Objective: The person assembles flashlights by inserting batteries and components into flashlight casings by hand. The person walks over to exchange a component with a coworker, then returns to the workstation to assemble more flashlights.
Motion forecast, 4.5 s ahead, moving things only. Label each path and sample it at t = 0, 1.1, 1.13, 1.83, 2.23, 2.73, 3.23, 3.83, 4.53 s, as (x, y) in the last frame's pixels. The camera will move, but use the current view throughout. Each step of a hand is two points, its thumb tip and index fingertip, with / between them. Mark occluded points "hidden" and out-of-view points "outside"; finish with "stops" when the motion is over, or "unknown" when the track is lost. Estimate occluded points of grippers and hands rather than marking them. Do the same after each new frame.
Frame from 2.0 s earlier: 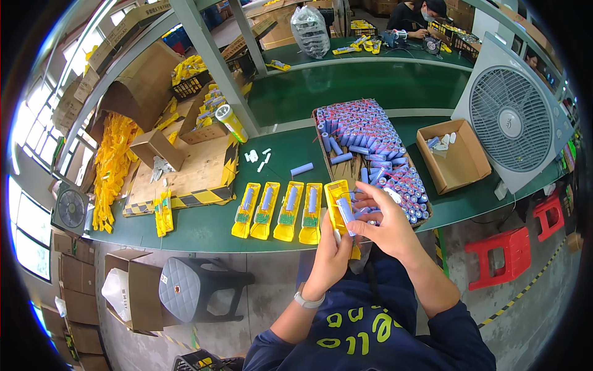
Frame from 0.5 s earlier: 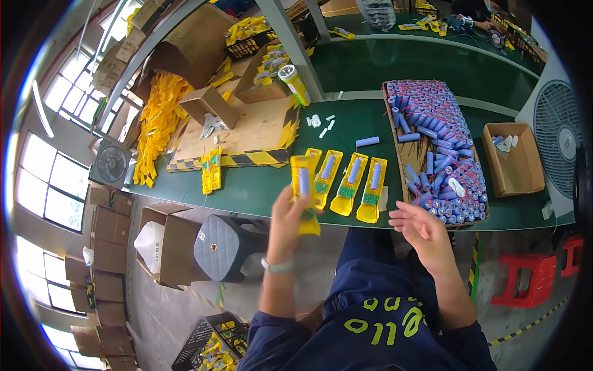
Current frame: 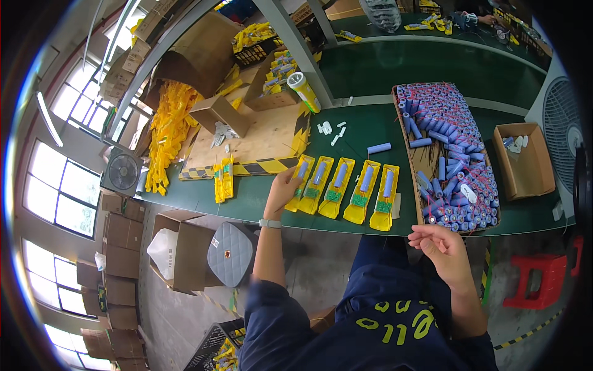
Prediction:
yellow flashlight casing: (228, 177) (226, 176) (226, 177) (413, 233) (436, 217) (445, 218) (460, 241) (473, 245) (458, 228)
left hand: (302, 179)/(301, 167) (234, 189)/(221, 195) (234, 189)/(221, 195) (338, 204)/(350, 182) (381, 227)/(386, 208) (382, 225)/(394, 208) (401, 243)/(412, 231) (409, 239)/(406, 213) (411, 240)/(404, 218)
right hand: (420, 243)/(414, 228) (439, 239)/(435, 227) (438, 239)/(434, 226) (370, 231)/(373, 218) (402, 220)/(407, 209) (405, 231)/(411, 223) (418, 215)/(408, 206) (429, 224)/(418, 214) (417, 237)/(422, 228)

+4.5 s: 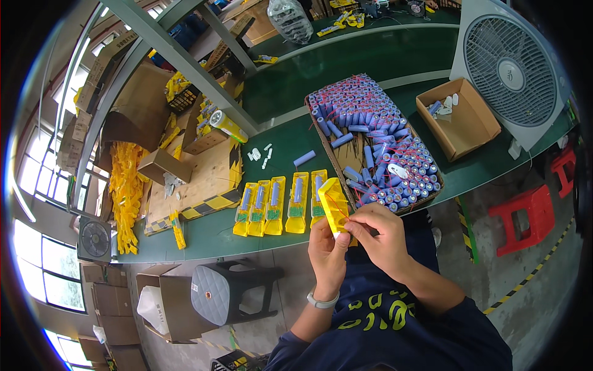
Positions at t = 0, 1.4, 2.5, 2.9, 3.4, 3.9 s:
yellow flashlight casing: (336, 211) (342, 208) (339, 206) (327, 210) (310, 215) (328, 194)
left hand: (345, 233)/(335, 215) (349, 227)/(341, 213) (344, 217)/(342, 204) (334, 214)/(329, 203) (322, 226)/(309, 211) (342, 209)/(325, 191)
right hand: (349, 228)/(353, 219) (356, 211)/(354, 208) (356, 238)/(352, 224) (354, 241)/(348, 228) (353, 138)/(351, 135) (368, 177)/(362, 168)

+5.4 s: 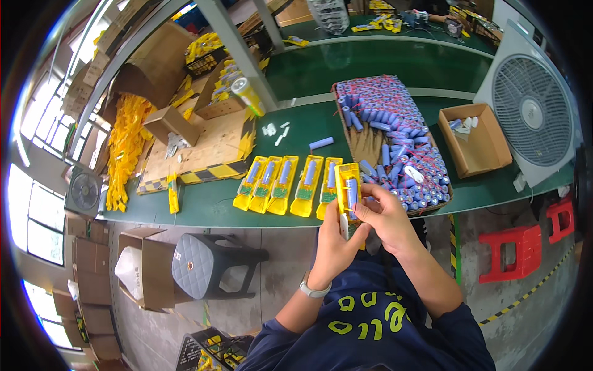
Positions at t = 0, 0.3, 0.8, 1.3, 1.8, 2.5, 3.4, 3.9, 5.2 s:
yellow flashlight casing: (349, 201) (272, 202) (232, 172) (217, 189) (223, 199) stops
yellow flashlight casing: (173, 194) (173, 194) (173, 194) (173, 194) (173, 194) (185, 178) hidden hidden (487, 266)
purple cylindrical battery: (352, 194) (272, 194) (235, 160) (218, 178) (223, 188) stops
left hand: (363, 224)/(348, 198) (279, 208)/(275, 197) (234, 166)/(234, 163) (218, 185)/(217, 181) (196, 190)/(187, 194) (167, 192)/(172, 177) (485, 308)/(491, 295) (456, 289)/(467, 283) (465, 274)/(473, 262)
right hand: (353, 207)/(351, 191) (357, 225)/(351, 202) (356, 233)/(349, 222) (371, 231)/(364, 223) (369, 236)/(363, 226) (384, 234)/(379, 222) (481, 318)/(479, 313) (484, 311)/(484, 306) (455, 292)/(462, 286)

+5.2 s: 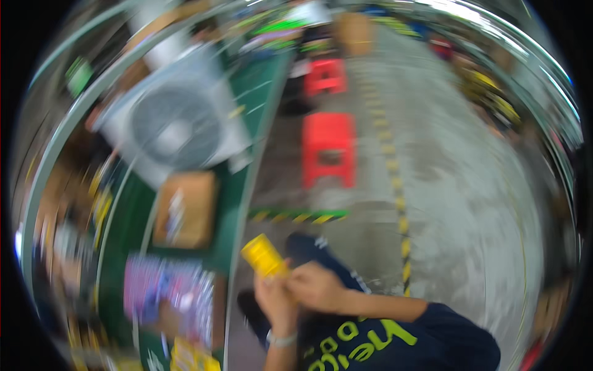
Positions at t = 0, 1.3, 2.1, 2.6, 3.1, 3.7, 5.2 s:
yellow flashlight casing: (267, 260) (177, 364) (174, 337) (189, 324) (195, 335) outside outside
purple cylindrical battery: hidden hidden (179, 330) (192, 317) (193, 327) outside outside
left hand: (279, 274)/(273, 260) (193, 361)/(176, 355) (199, 333)/(175, 332) (209, 325)/(184, 319) (207, 338)/(194, 329) outside (277, 332)/(258, 331)
right hand: (294, 289)/(288, 282) (170, 288)/(167, 283) (190, 338)/(180, 327) (192, 321)/(186, 309) (203, 335)/(194, 327) outside/(233, 370) (270, 329)/(268, 330)

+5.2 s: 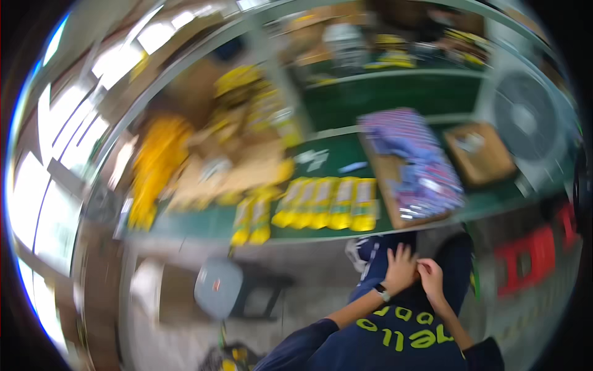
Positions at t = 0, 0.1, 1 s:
left hand: (416, 272)/(416, 254) (438, 285)/(447, 270) (463, 328)/(469, 323)
right hand: (420, 266)/(419, 263) (448, 286)/(450, 282) outside

